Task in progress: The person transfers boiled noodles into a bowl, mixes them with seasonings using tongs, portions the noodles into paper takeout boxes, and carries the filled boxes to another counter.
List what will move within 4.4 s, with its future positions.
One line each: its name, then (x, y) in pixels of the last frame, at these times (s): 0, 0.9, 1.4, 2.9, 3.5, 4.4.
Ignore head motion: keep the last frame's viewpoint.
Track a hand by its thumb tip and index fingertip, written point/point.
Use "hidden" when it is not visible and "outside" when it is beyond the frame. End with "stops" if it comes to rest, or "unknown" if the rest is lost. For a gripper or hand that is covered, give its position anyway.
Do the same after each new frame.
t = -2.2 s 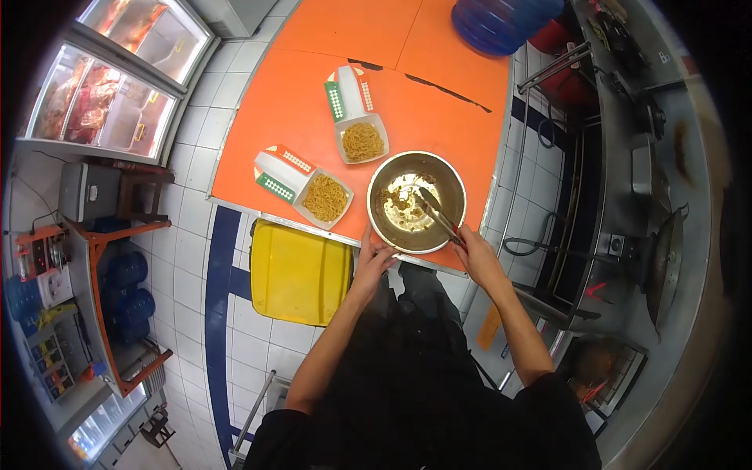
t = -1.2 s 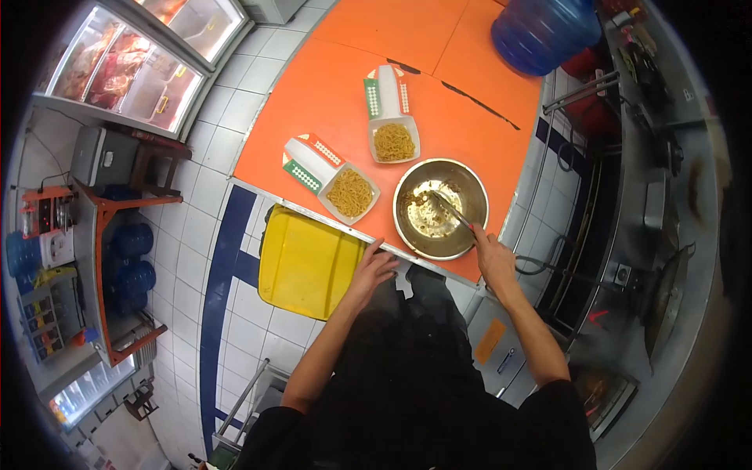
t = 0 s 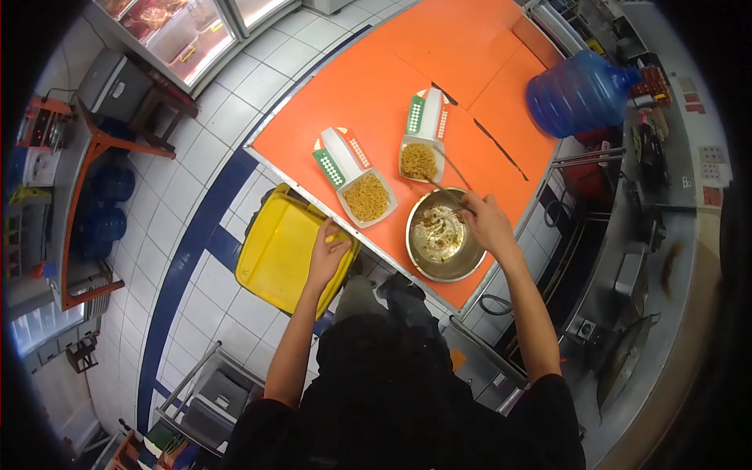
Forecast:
metal tongs with red handle: (449, 183) (392, 214) (401, 221) (425, 217) (471, 213) (556, 169)
paper takeout box of noodles: (356, 182) (365, 173) stops
left hand: (348, 243)/(333, 219) (376, 218)/(346, 177) (374, 216)/(345, 178) (373, 216)/(346, 177) (372, 216)/(350, 176) (369, 217)/(344, 178)
right hand: (466, 213)/(467, 202) (410, 242)/(406, 224) (420, 245)/(420, 228) (453, 248)/(451, 226) (503, 276)/(506, 243) (566, 259)/(575, 216)

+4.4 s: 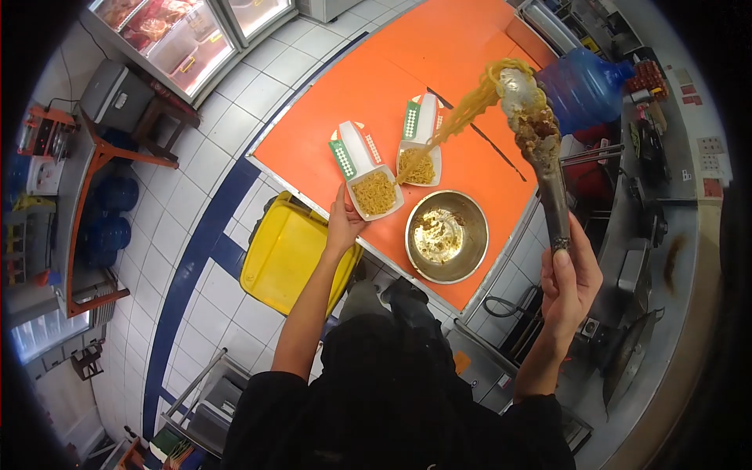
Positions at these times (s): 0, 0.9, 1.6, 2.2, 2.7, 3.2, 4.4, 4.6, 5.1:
metal tongs with red handle: (544, 164) (445, 179) (432, 184) (431, 181) (471, 247) (451, 248) (439, 230) (408, 218) (412, 205)
left hand: (370, 221)/(344, 183) (372, 220)/(343, 181) (371, 220)/(344, 180) (372, 220)/(346, 179) (381, 246)/(361, 222) (416, 257)/(408, 229) (414, 269)/(401, 241) (406, 274)/(397, 251) (376, 277)/(372, 263)
right hand: (558, 251)/(566, 209) (469, 209)/(466, 194) (451, 211)/(448, 198) (449, 202)/(447, 191) (476, 273)/(483, 258) (465, 281)/(467, 266) (458, 264)/(464, 248) (425, 240)/(427, 224) (430, 239)/(431, 228)

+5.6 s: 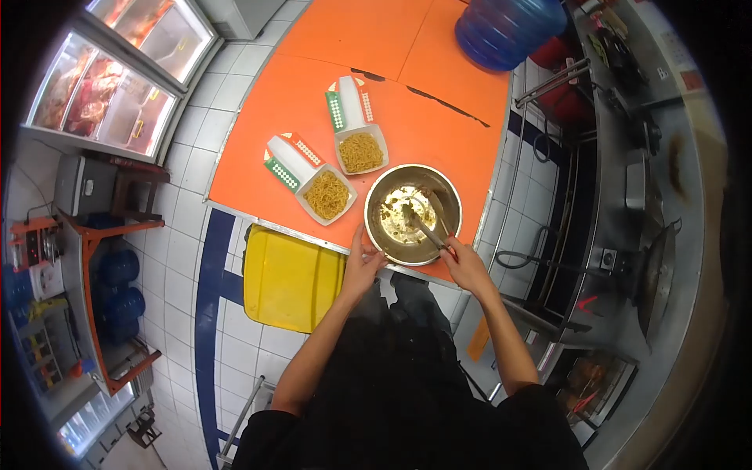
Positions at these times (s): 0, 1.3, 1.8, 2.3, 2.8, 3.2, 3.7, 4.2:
metal tongs with red handle: (434, 228) (413, 227) (414, 214) (412, 224) (351, 215) (352, 202) (417, 227) (409, 216)
left hand: (383, 253)/(362, 223) (385, 253)/(364, 224) (381, 253)/(360, 223) (374, 251)/(358, 226) (343, 268)/(343, 254) (305, 288)/(308, 276) (362, 263)/(358, 247) (374, 257)/(365, 237)
right hand: (442, 254)/(444, 247) (445, 249)/(441, 237) (445, 235)/(434, 217) (446, 247)/(441, 232) (377, 236)/(374, 220) (377, 230)/(378, 221) (446, 250)/(444, 240) (434, 239)/(432, 228)

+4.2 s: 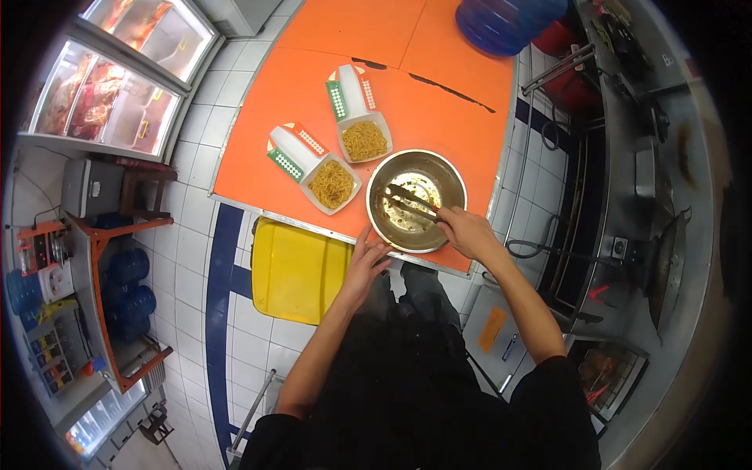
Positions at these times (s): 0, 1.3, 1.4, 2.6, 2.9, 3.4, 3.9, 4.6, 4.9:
metal tongs with red handle: (415, 203) (415, 208) (415, 208) (374, 197) (446, 226) (432, 213) (432, 213) hidden hidden
paper takeout box of noodles: (317, 170) (317, 170) (317, 170) (317, 170) (317, 170) (315, 172) (293, 227) (271, 427) (252, 449)
paper takeout box of noodles: (360, 117) (360, 117) (360, 117) (360, 117) (360, 117) (360, 117) (348, 114) (218, 412) (217, 447)
left hand: (379, 245)/(370, 225) (376, 240)/(372, 226) (376, 240)/(373, 226) (310, 259)/(314, 253) (288, 230)/(297, 225) (285, 177)/(297, 172) (271, 242)/(277, 225) (264, 436)/(261, 426) (253, 458)/(248, 452)
right hand: (440, 225)/(438, 214) (444, 230)/(438, 215) (446, 231)/(441, 215) (405, 230)/(403, 214) (465, 256)/(468, 246) (441, 155)/(446, 132) (361, 97)/(355, 104) (209, 409)/(221, 410) (205, 442)/(217, 442)

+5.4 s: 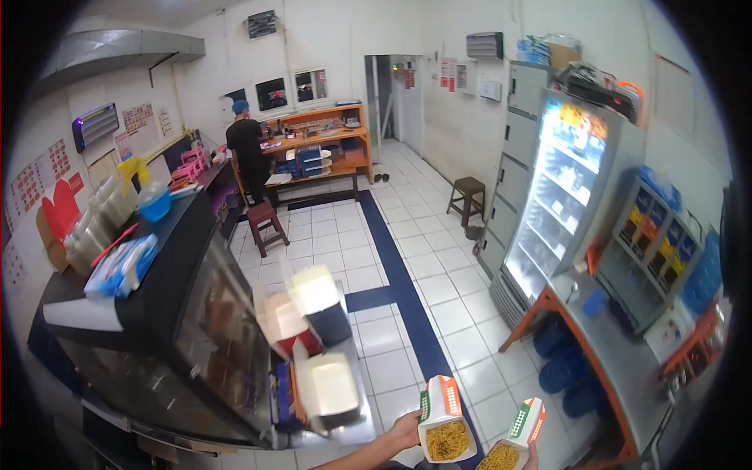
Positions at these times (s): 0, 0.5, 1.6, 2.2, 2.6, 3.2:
paper takeout box of noodles: (444, 423) (412, 285) (275, 223) (214, 218) (190, 222) (172, 225)
paper takeout box of noodles: (515, 441) (477, 278) (299, 185) (237, 197) (213, 199) (178, 216)
left hand: (424, 410)/(438, 410) (392, 288)/(401, 284) (267, 228)/(268, 227) (205, 221)/(207, 220) (183, 223)/(185, 223) (163, 224)/(167, 230)
right hand: (534, 440)/(513, 439) (492, 271)/(478, 278) (300, 177)/(297, 184) (240, 192)/(237, 199) (216, 194)/(212, 200) (177, 212)/(179, 216)

